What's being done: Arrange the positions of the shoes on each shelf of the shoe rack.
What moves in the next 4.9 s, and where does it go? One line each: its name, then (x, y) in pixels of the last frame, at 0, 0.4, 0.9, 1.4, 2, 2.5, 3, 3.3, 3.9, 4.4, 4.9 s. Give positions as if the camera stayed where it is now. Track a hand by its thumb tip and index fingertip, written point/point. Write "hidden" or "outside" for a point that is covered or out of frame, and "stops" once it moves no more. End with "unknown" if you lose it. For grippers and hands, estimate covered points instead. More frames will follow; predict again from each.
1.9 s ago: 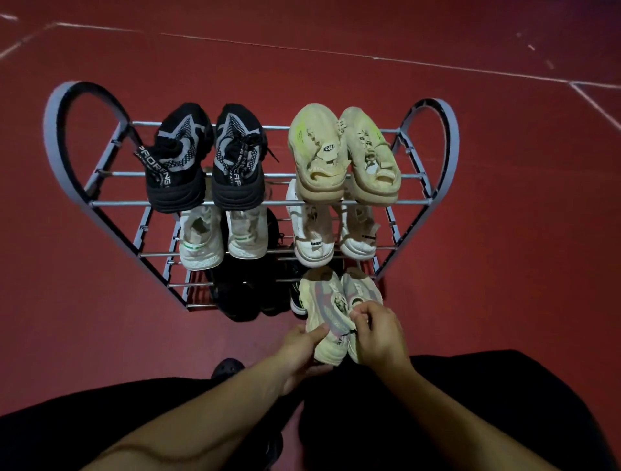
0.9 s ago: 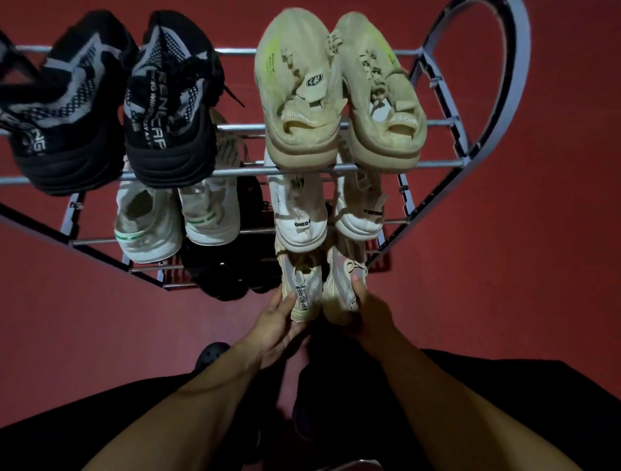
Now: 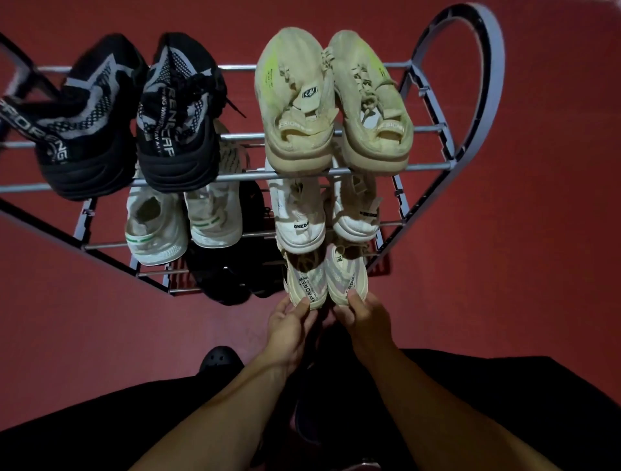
cream and grey sneaker: (306, 279) (306, 263) (308, 254) stops
cream and grey sneaker: (347, 274) (344, 255) stops
black sneaker with red tabs: (226, 288) (226, 288) (226, 288) (226, 288) (226, 288) (228, 285) (220, 296) (223, 312) (232, 319) (236, 322) (237, 336)
black sneaker with red tabs: (265, 282) (265, 282) (265, 282) (265, 282) (265, 282) (262, 279) (258, 284) (265, 301) (262, 303) (265, 308) (275, 326)
left hand: (309, 302)/(308, 293) (308, 268)/(301, 262) (307, 281)/(296, 263) (246, 323)/(230, 311) (226, 311)/(225, 304) (226, 305)/(229, 291) (231, 317)/(232, 314) (228, 335)/(234, 343) (233, 323)/(234, 317) (237, 311)/(228, 303) (239, 311)/(241, 302)
right hand: (342, 298)/(339, 298) (345, 266)/(343, 263) (336, 272)/(339, 269) (305, 309)/(314, 297) (258, 311)/(260, 287) (250, 301)/(258, 285) (256, 302)/(259, 301) (271, 322)/(277, 328) (259, 308)/(258, 299) (251, 301)/(256, 294) (258, 302)/(264, 296)

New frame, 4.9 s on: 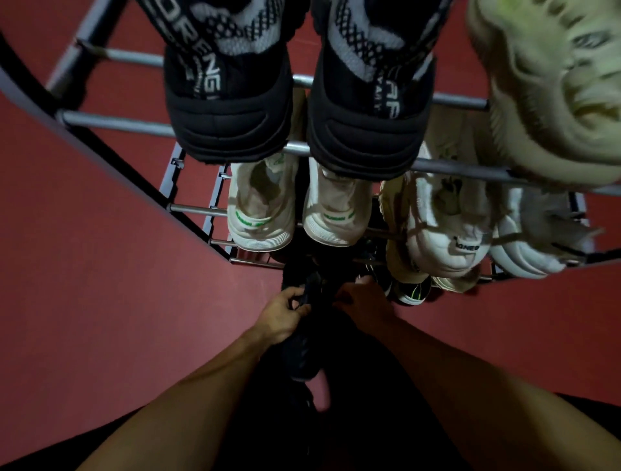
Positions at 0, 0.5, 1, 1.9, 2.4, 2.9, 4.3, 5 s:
black sneaker with red tabs: (303, 335) (287, 383) (264, 438) (239, 413) (222, 438) (215, 385) (236, 339) (263, 350)
black sneaker with red tabs: (347, 335) (357, 395) (366, 458) (339, 430) (325, 443) (346, 460) outside (266, 470)
left hand: (308, 307)/(310, 297) (318, 352)/(315, 327) (334, 382)/(346, 361) (307, 360)/(317, 334) (310, 406)/(315, 367) (363, 456)/(312, 380) (273, 421)/(278, 395) (248, 385)/(244, 374)
right hand: (332, 303)/(337, 295) (339, 344)/(338, 334) (366, 309)/(334, 354) (329, 281)/(302, 325) (320, 304)/(318, 368) (337, 331)/(316, 380) outside outside

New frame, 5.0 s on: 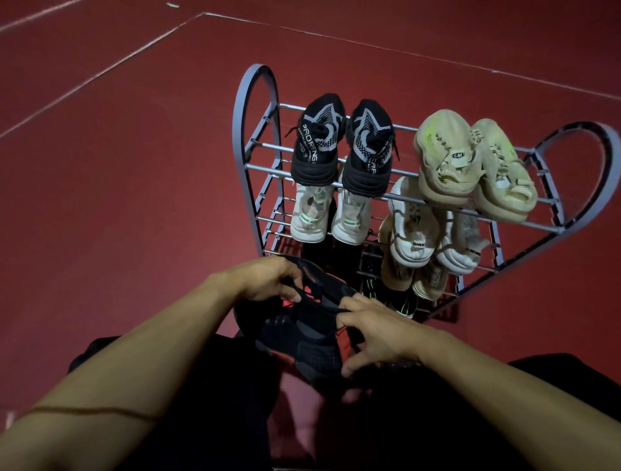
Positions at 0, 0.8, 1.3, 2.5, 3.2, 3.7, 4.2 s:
black sneaker with red tabs: (309, 284) (318, 338) (313, 340) (304, 294) (309, 292) (312, 282) (315, 282)
black sneaker with red tabs: (306, 342) (365, 347) (370, 356) (345, 296) (341, 294) (344, 285) (347, 287)
left hand: (300, 299)/(297, 295) (328, 359)/(325, 333) (320, 361)/(317, 338) (309, 321)/(300, 310) (309, 316)/(306, 306) (316, 298)/(310, 287) (317, 284)/(315, 278)
right hand: (342, 376)/(336, 337) (347, 357)/(340, 321) (361, 343)/(377, 342) (344, 317)/(343, 309) (330, 314)/(338, 305) (333, 299)/(342, 294) (340, 298)/(348, 288)

